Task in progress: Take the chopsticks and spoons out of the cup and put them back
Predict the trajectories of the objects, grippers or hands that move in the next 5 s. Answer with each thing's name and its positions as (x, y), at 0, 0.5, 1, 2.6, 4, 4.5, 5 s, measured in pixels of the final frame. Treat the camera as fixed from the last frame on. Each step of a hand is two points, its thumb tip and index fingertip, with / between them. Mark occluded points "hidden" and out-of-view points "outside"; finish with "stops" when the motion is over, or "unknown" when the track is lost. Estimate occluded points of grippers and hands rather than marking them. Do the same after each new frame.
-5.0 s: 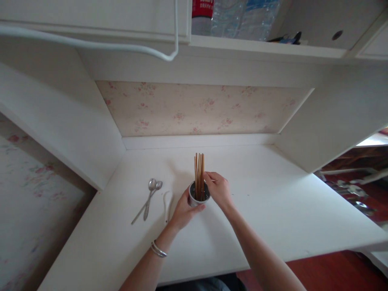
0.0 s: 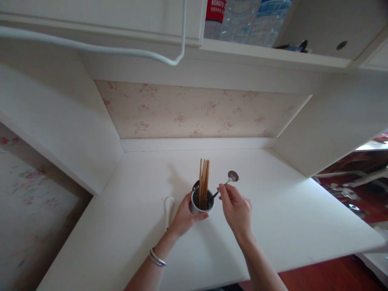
perforated metal utensil cup: (201, 203) (201, 202) (204, 204) (212, 202) (257, 173) (255, 176) (254, 178)
long-handled metal spoon: (223, 187) (211, 186) (213, 185) (218, 182) (274, 165) stops
shorter metal spoon: (196, 187) (196, 186) (198, 188) hidden (258, 160) (259, 161) (259, 163)
white ceramic spoon: (169, 209) (169, 209) (169, 209) (213, 186) (264, 171) (264, 173) (264, 175)
bunch of wooden chopsticks: (204, 182) (204, 181) (207, 183) (213, 173) (271, 155) (271, 157) (272, 159)
left hand: (209, 216)/(201, 192) (209, 215)/(200, 191) (209, 215)/(203, 193) (207, 184)/(206, 184) (184, 208)/(183, 209) (185, 210)/(186, 210) (186, 211)/(187, 212)
right hand: (222, 187)/(220, 188) (210, 190)/(207, 190) (200, 210)/(206, 187) (198, 208)/(205, 188) (248, 173)/(256, 170) unknown

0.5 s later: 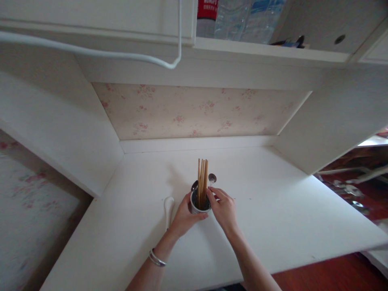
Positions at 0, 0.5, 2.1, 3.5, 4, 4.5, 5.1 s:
perforated metal utensil cup: (200, 202) (203, 204) (211, 203) (256, 172) (255, 175) stops
long-handled metal spoon: (209, 187) (211, 186) (217, 182) (274, 163) (274, 165) stops
shorter metal spoon: (195, 187) (196, 188) hidden (258, 158) (258, 160) stops
white ceramic spoon: (169, 209) (169, 209) (211, 186) (264, 170) (264, 172) stops
bunch of wooden chopsticks: (202, 181) (205, 183) (211, 173) (271, 154) (271, 156) stops
left hand: (208, 216)/(199, 191) (209, 215)/(202, 193) (206, 184)/(205, 184) (184, 208)/(183, 209) (185, 210)/(185, 211) (186, 211)/(187, 212) (188, 213)/(188, 216)
right hand: (209, 190)/(206, 190) (199, 211)/(205, 187) (197, 208)/(205, 188) (248, 172)/(256, 169) unknown

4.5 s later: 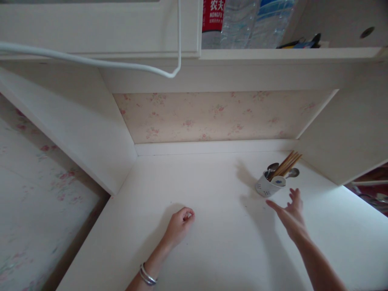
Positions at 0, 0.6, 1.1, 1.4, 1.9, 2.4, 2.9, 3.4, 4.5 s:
left hand: (194, 216)/(194, 217) (196, 217)/(196, 221) (195, 220)/(197, 223) stops
right hand: (267, 199)/(292, 187) (195, 214)/(198, 225) (195, 217)/(198, 228) stops

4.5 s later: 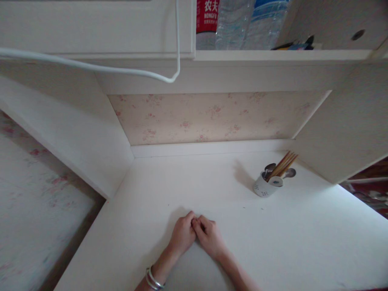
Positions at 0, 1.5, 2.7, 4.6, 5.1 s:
perforated metal utensil cup: (265, 186) (267, 183) (205, 263) (208, 236) (183, 165)
long-handled metal spoon: (288, 175) (288, 175) hidden (151, 180) (151, 180)
shorter metal spoon: (270, 169) (270, 169) hidden (160, 179) (160, 179)
white ceramic spoon: (276, 182) (276, 182) (184, 223) hidden (148, 167)
bunch of wooden chopsticks: (284, 164) (284, 166) (177, 207) (155, 177) (155, 177)
left hand: (193, 224)/(196, 227) (199, 219)/(194, 222) (182, 191)/(181, 191) unknown
right hand: (193, 221)/(196, 231) (257, 183)/(272, 180) (214, 241)/(196, 263) (215, 236)/(203, 228) (180, 174)/(186, 163)

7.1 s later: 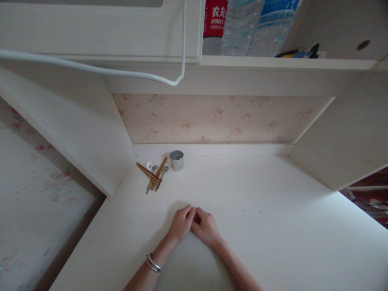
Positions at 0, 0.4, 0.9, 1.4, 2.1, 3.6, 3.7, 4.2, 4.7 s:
long-handled metal spoon: (151, 179) (151, 179) (151, 179) (151, 179) (151, 179) hidden hidden (153, 206) (152, 210)
shorter metal spoon: (161, 179) (161, 179) (161, 179) (161, 179) (161, 179) (164, 172) (164, 173) (165, 211) (162, 219)
white ceramic spoon: (149, 166) (149, 166) (149, 166) (149, 166) (149, 166) (149, 166) (150, 167) (146, 201) (146, 205)
bunch of wooden chopsticks: (155, 176) (155, 176) (155, 176) (155, 176) (155, 176) (159, 169) (160, 169) (160, 199) (160, 203)
left hand: (195, 208)/(194, 219) (195, 208)/(194, 219) (195, 208)/(194, 218) (195, 208)/(194, 218) (195, 208)/(194, 218) (166, 175)/(166, 169) (165, 177)/(166, 170) (162, 221)/(165, 207) (163, 226)/(162, 212)
right hand: (192, 220)/(192, 220) (192, 220)/(192, 220) (192, 219)/(192, 219) (193, 219)/(192, 218) (192, 219)/(192, 219) (190, 213)/(190, 218) (190, 213)/(190, 218) (188, 210)/(188, 212) (177, 167)/(179, 159)

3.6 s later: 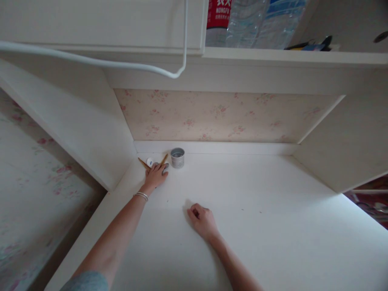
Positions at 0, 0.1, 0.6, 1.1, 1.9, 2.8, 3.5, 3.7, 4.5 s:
perforated metal utensil cup: (178, 158) (178, 158) (178, 158) (177, 157) (196, 199) stops
long-handled metal spoon: hidden hidden (153, 201) (152, 205) (152, 206) (146, 230) stops
shorter metal spoon: (165, 168) (165, 170) (165, 207) (161, 214) (161, 216) (157, 231) (157, 231) (157, 231) hidden
white ceramic spoon: (150, 162) (151, 163) (146, 196) (145, 200) stops
bunch of wooden chopsticks: (160, 166) (161, 166) (160, 195) (160, 198) (161, 197) (156, 211) stops
single wooden chopstick: hidden hidden hidden hidden hidden (120, 237) (111, 240) (117, 232) (197, 179)
left hand: (167, 172)/(167, 165) (165, 174)/(166, 167) (162, 216)/(165, 203) (162, 222)/(162, 208) (163, 221)/(163, 213) (195, 239)/(199, 244) (115, 224)/(108, 232) (122, 215)/(121, 223) (196, 176)/(196, 176)
right hand: (190, 210)/(190, 215) (190, 209)/(190, 215) (188, 207)/(188, 209) (178, 163)/(180, 156) (201, 211)/(198, 207) (200, 235)/(198, 240) stops

